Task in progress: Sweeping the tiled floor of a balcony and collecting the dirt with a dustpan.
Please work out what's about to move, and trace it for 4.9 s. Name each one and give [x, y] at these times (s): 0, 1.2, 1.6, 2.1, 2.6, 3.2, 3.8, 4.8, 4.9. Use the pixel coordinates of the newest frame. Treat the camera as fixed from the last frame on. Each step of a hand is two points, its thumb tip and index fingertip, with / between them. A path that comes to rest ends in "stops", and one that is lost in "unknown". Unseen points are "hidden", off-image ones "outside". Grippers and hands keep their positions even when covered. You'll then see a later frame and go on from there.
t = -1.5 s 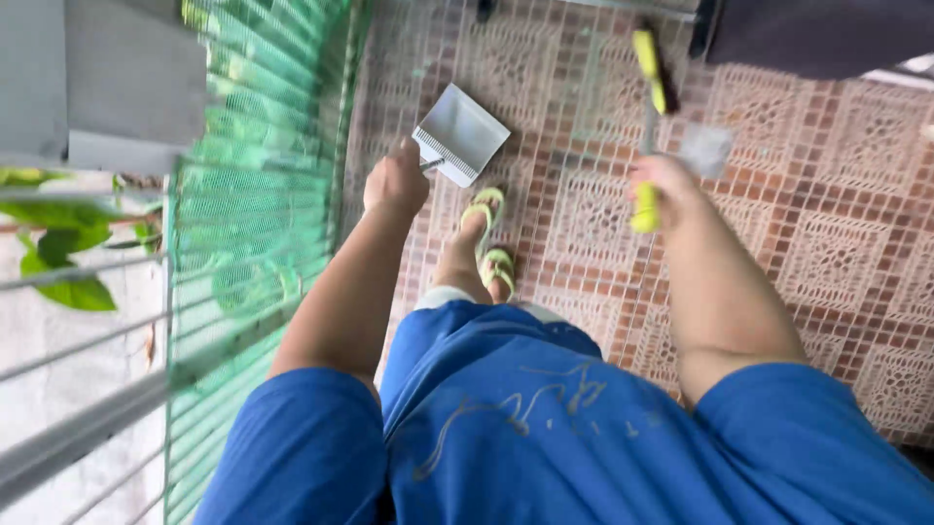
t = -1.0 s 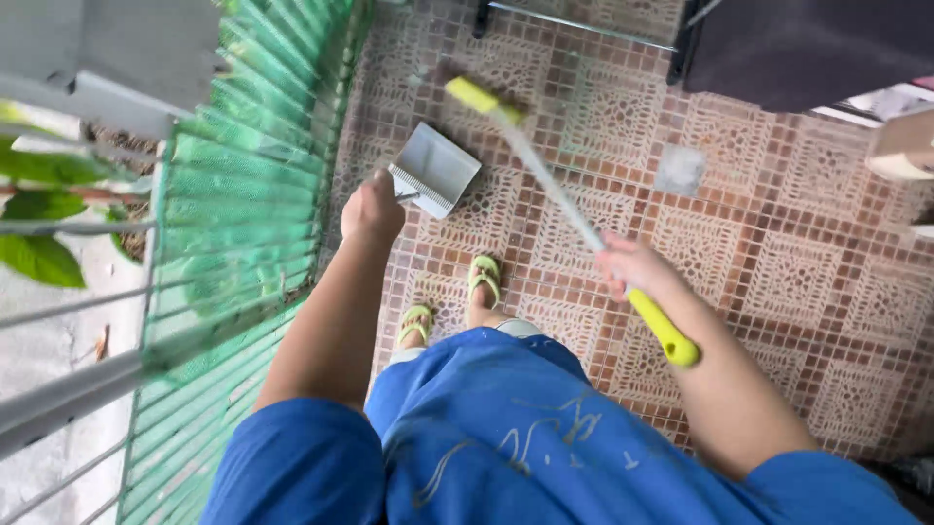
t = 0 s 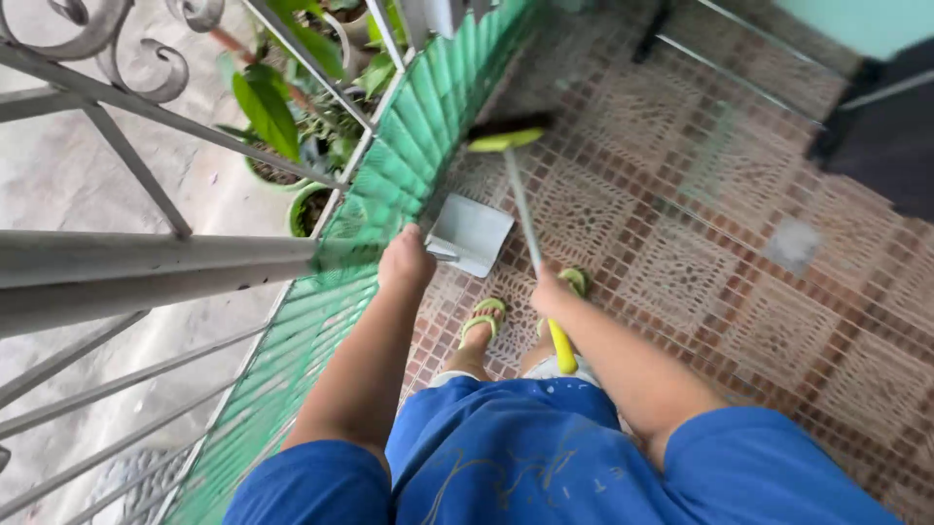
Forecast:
broom with yellow head and grip: [525, 219] [514, 318] [555, 400] [473, 436] [491, 402] [515, 439] [740, 443] outside outside
gray long-handled dustpan: [470, 233] [453, 356] [434, 386] [384, 444] [362, 451] [451, 449] [623, 434] [567, 503] outside
left hand: [421, 249]/[419, 239] [407, 373]/[404, 362] [380, 414]/[379, 400] [342, 452]/[347, 429] [317, 467]/[328, 442] [390, 459]/[397, 442] [553, 443]/[565, 425] [538, 487]/[559, 481] [530, 503]/[555, 498]
right hand: [544, 283]/[546, 253] [527, 378]/[528, 349] [589, 474]/[587, 445] [481, 498]/[489, 467] [493, 456]/[494, 441] [516, 509]/[519, 483] [712, 486]/[711, 473] outside outside

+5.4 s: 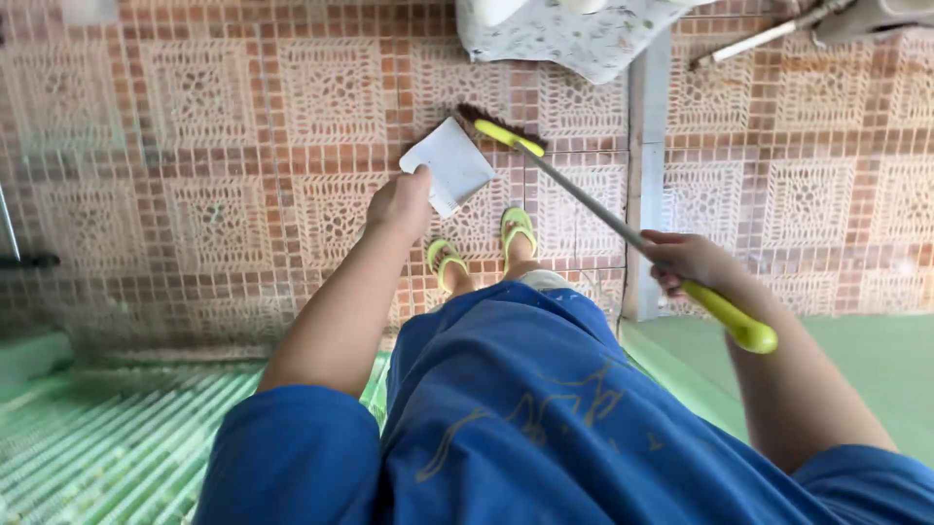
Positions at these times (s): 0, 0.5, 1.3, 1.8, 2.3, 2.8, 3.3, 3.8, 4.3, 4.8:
broom with yellow head and grip: [598, 211] [635, 170] [652, 233] [566, 316] [503, 308] [526, 350] [406, 331] [266, 309] [117, 281] outside
gray long-handled dustpan: [450, 166] [552, 141] [594, 144] [581, 176] [540, 218] [519, 245] [468, 243] [330, 242] [259, 270] [179, 308]
left hand: [419, 203]/[421, 187] [503, 167]/[511, 154] [551, 146]/[558, 131] [528, 156]/[545, 148] [509, 190]/[525, 188] [490, 223]/[501, 222] [430, 209]/[450, 215] [331, 191]/[341, 204] [278, 236]/[282, 246] [214, 261]/[221, 277]
right hand: [646, 249]/[633, 233] [657, 213]/[653, 209] [636, 305]/[643, 283] [536, 353]/[545, 344] [464, 323]/[462, 320] [475, 368]/[488, 366] [330, 331]/[349, 340] [197, 282]/[217, 290] [10, 251]/[52, 261] [10, 315]/[16, 320]

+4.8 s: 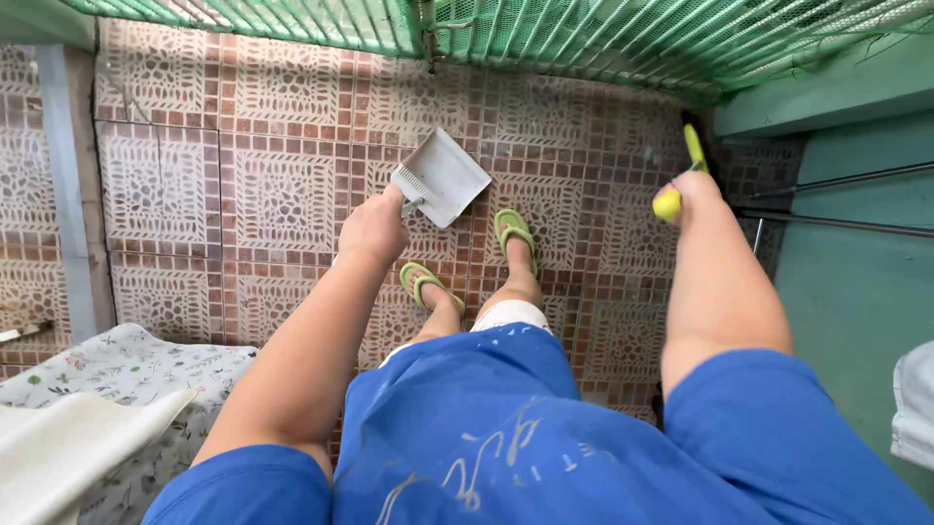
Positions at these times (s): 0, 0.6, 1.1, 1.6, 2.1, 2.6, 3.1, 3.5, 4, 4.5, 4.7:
broom with yellow head and grip: [696, 165] [491, 207] [474, 194] [200, 197] [88, 163] outside outside outside outside outside outside
gray long-handled dustpan: [441, 178] [435, 184] [301, 251] [207, 270] [69, 246] outside outside outside outside outside outside
left hand: [391, 224]/[390, 205] [399, 201]/[401, 187] [267, 275]/[268, 262] [176, 305]/[171, 294] [67, 290]/[47, 287] outside outside outside outside outside outside
right hand: [669, 183]/[671, 177] [510, 251]/[505, 244] [479, 202]/[481, 207] [235, 181]/[242, 187] [104, 132]/[110, 145] outside outside outside outside outside outside

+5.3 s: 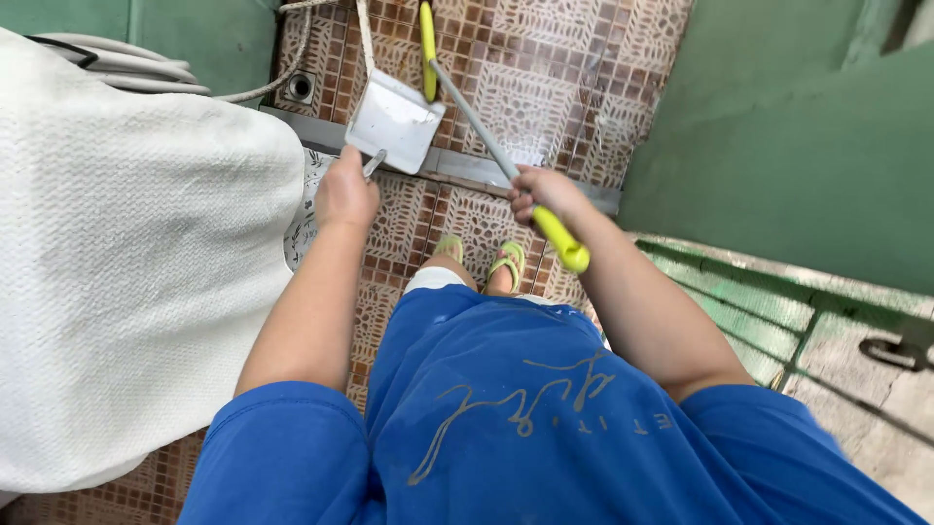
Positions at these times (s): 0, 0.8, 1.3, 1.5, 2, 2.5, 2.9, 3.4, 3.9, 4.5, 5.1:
broom with yellow head and grip: [485, 134] outside outside outside outside outside outside outside outside outside outside
gray long-handled dustpan: [394, 124] outside outside outside outside outside outside outside outside outside outside
left hand: [370, 182]/[355, 166] [316, 25]/[307, 8] outside outside outside outside outside outside outside outside outside
right hand: [517, 183]/[512, 165] outside outside outside outside outside outside outside outside outside outside

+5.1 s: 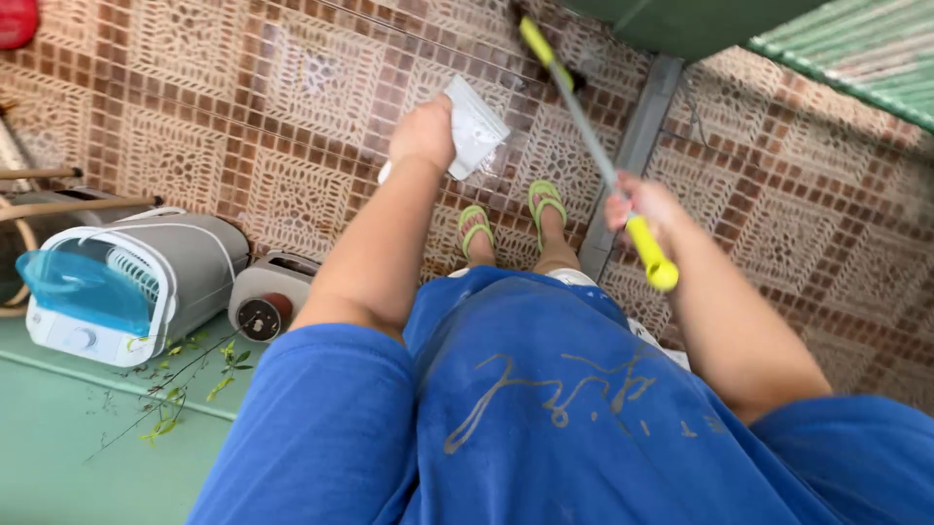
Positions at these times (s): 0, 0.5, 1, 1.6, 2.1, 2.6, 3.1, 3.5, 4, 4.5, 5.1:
broom with yellow head and grip: [593, 143] [581, 123] [505, 147] [481, 93] outside outside outside outside outside outside outside
gray long-handled dustpan: [473, 127] [435, 129] [386, 132] [356, 130] [218, 88] [99, 15] outside outside outside outside outside
left hand: [432, 126]/[436, 115] [390, 150]/[394, 132] [367, 132]/[370, 124] [327, 148]/[333, 135] [211, 130]/[209, 116] [93, 82]/[82, 67] outside outside outside outside outside
right hand: [615, 187]/[609, 180] [626, 168]/[616, 160] [580, 152]/[568, 152] [536, 86]/[545, 89] outside outside outside outside outside outside outside

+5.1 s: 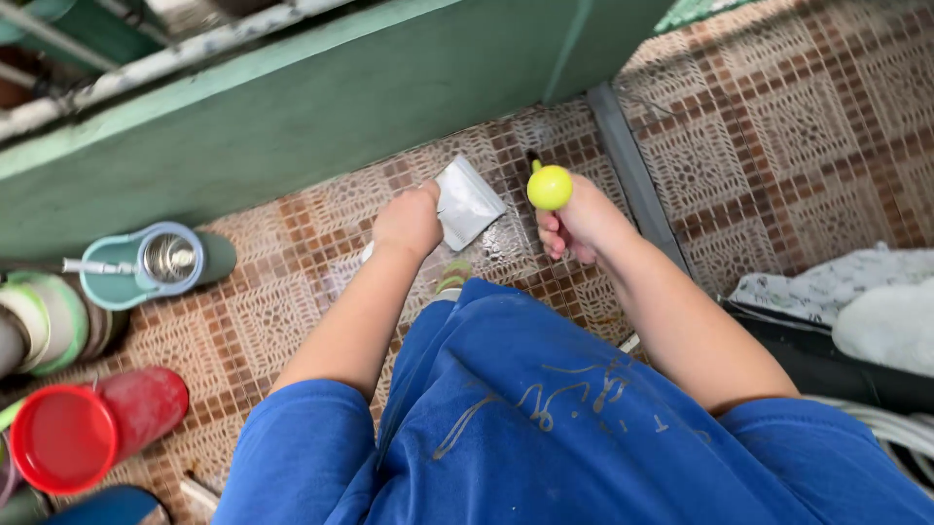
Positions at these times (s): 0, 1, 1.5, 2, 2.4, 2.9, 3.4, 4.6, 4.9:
broom with yellow head and grip: [544, 178] outside outside outside outside outside outside outside outside
gray long-handled dustpan: [464, 203] [791, 12] outside outside outside outside outside outside outside
metal gate with green mesh: [698, 10] [698, 10] outside outside outside outside outside outside outside
left hand: [425, 218]/[426, 200] outside outside outside outside outside outside outside outside
right hand: [543, 182]/[538, 197] outside outside outside outside outside outside outside outside

